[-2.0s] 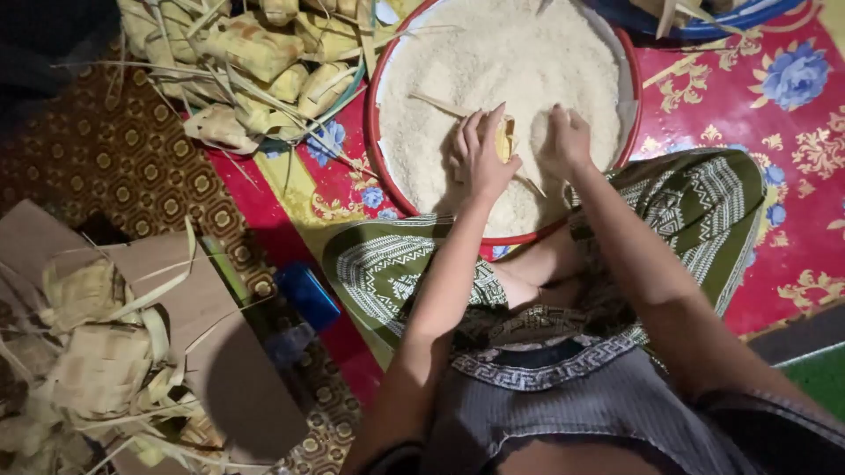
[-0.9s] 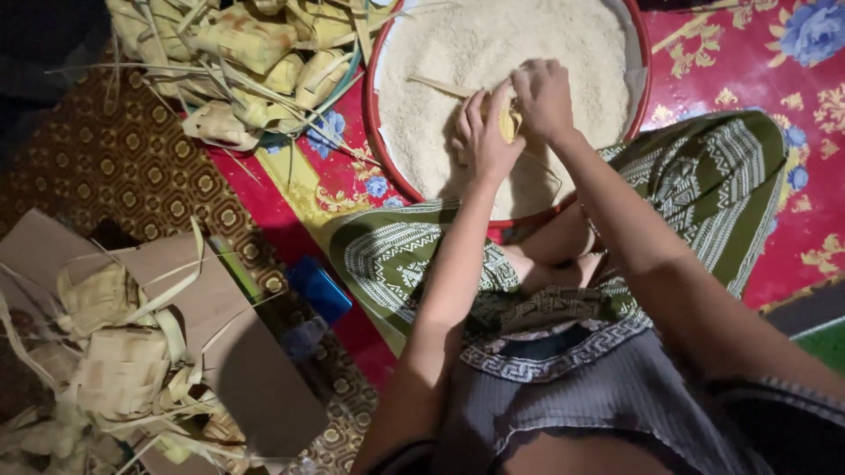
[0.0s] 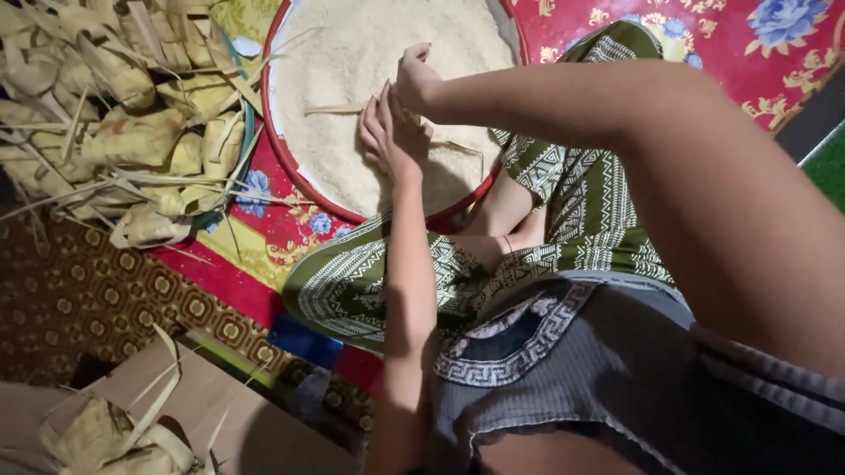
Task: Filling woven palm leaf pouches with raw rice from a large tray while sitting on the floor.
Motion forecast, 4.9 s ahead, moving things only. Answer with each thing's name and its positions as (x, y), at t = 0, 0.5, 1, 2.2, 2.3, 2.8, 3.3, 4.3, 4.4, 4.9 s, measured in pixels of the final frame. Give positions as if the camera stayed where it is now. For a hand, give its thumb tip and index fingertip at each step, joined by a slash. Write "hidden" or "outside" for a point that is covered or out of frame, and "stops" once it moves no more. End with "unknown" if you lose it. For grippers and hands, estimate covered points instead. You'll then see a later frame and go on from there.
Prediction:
woven palm leaf pouch: (400, 129) (405, 110) (404, 112) (399, 109) (400, 107) (401, 104) (394, 107) (403, 108) stops
left hand: (427, 128)/(392, 84) (433, 121)/(399, 73) (433, 122)/(397, 73) (427, 121)/(384, 73) (425, 123)/(377, 73) (431, 112)/(389, 69) (420, 103)/(388, 73) (427, 109)/(400, 75) stops
right hand: (423, 92)/(422, 72) (435, 73)/(446, 68) (407, 48)/(405, 43) (416, 19)/(411, 38) (399, 17)/(387, 25) (438, 28)/(443, 33) (422, 100)/(427, 74) (434, 48)/(430, 62) (424, 23)/(418, 29) (426, 79)/(434, 69)

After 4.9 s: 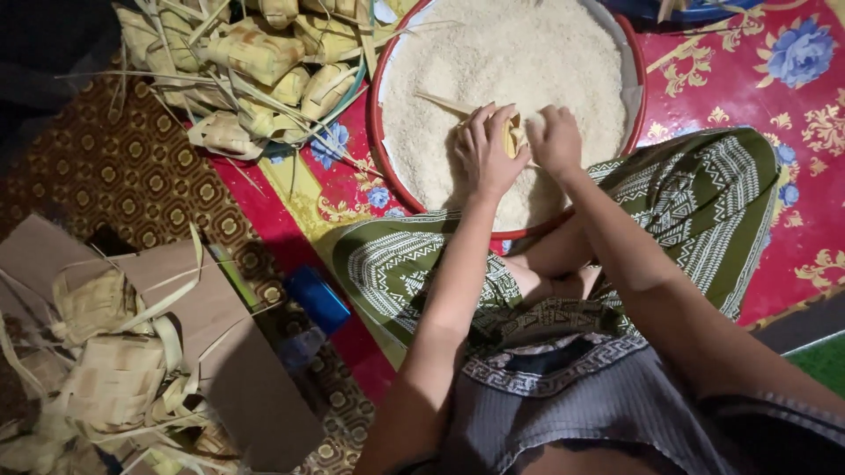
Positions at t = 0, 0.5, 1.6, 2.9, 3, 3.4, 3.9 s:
right hand: (529, 122)/(539, 116) (521, 82)/(529, 60) (569, 80)/(550, 96) (566, 91)/(566, 94) (572, 104)/(572, 100) (574, 136)/(565, 114) (642, 151)/(660, 154)

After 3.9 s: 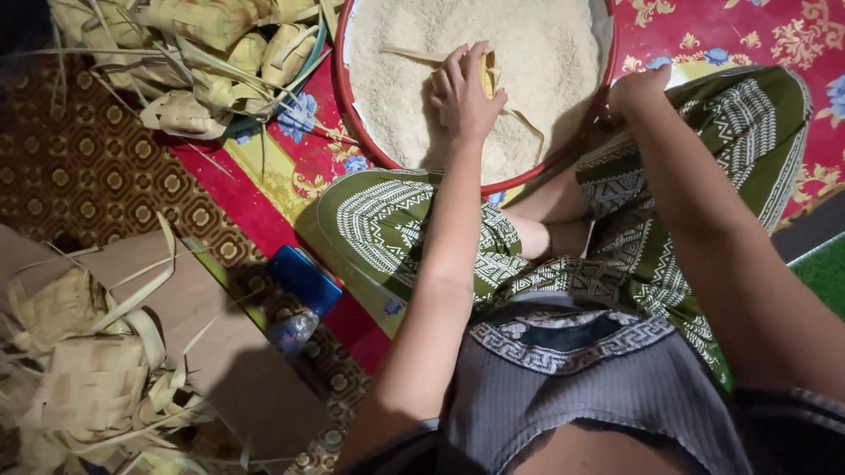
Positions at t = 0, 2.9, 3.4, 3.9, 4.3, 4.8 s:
woven palm leaf pouch: (481, 77) (475, 86) (474, 86) (475, 90) (478, 92) (472, 100)
left hand: (499, 97)/(489, 46) (502, 104)/(487, 56) (496, 103)/(482, 55) (487, 116)/(483, 56) (509, 112)/(480, 53) (516, 77)/(504, 74)
right hand: (615, 97)/(632, 99) (658, 56)/(616, 45) (498, 96)/(488, 62) (523, 5)/(516, 22) (502, 75)/(515, 40) (511, 92)/(517, 74)

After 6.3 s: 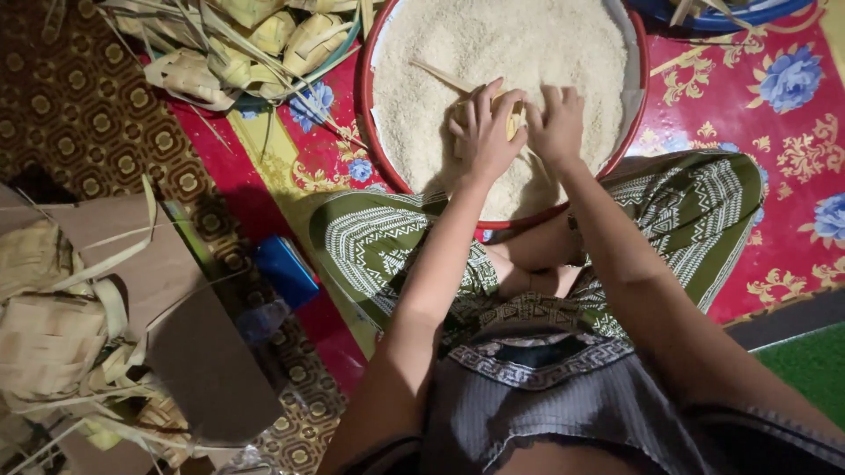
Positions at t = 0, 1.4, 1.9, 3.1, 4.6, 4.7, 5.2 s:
right hand: (530, 103)/(543, 85) (523, 79)/(528, 51) (560, 51)/(547, 58) (520, 96)/(524, 69) (549, 31)/(541, 41) (531, 61)/(535, 49) (556, 65)/(543, 75)

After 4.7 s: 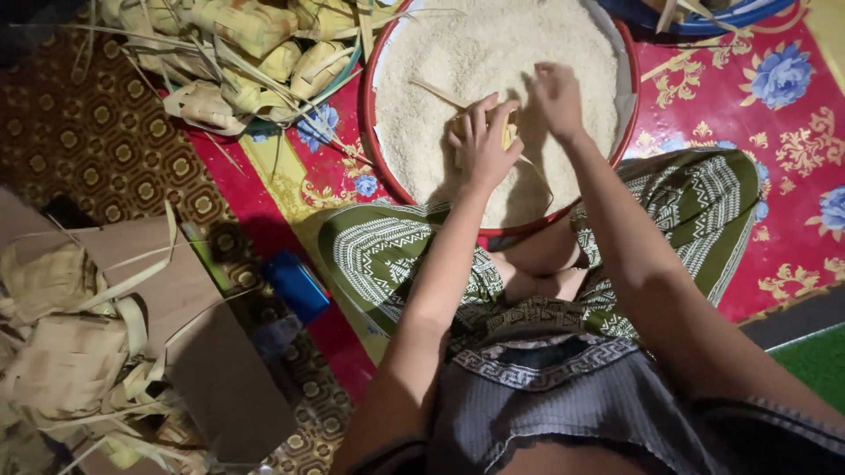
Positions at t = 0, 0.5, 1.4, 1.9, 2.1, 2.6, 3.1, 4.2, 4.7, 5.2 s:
right hand: (528, 83)/(531, 72) (552, 85)/(541, 96) (549, 65)/(533, 82) (521, 118)/(518, 111) (546, 115)/(558, 110) (550, 101)/(554, 112) (511, 97)/(509, 70) (515, 136)/(523, 104) (533, 74)/(534, 76) (525, 132)/(535, 134)

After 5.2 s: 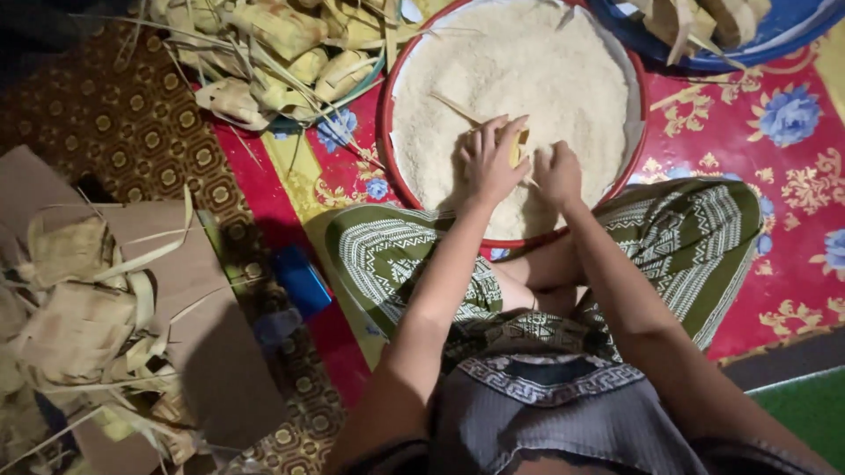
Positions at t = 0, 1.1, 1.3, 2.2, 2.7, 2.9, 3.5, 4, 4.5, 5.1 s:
left hand: (527, 162)/(527, 119) (530, 162)/(523, 121) (522, 166)/(524, 121) (526, 161)/(523, 118) (518, 169)/(520, 121) (522, 165)/(523, 122) (523, 164)/(523, 118) (526, 159)/(524, 114) (525, 156)/(522, 119) (515, 151)/(506, 110)
right hand: (539, 150)/(548, 152) (546, 136)/(539, 137) (560, 100)/(548, 103) (529, 145)/(557, 156) (569, 87)/(550, 88) (545, 95)/(542, 90) (561, 97)/(548, 106) (527, 132)/(535, 99) (549, 87)/(548, 103) (508, 191)/(511, 164)

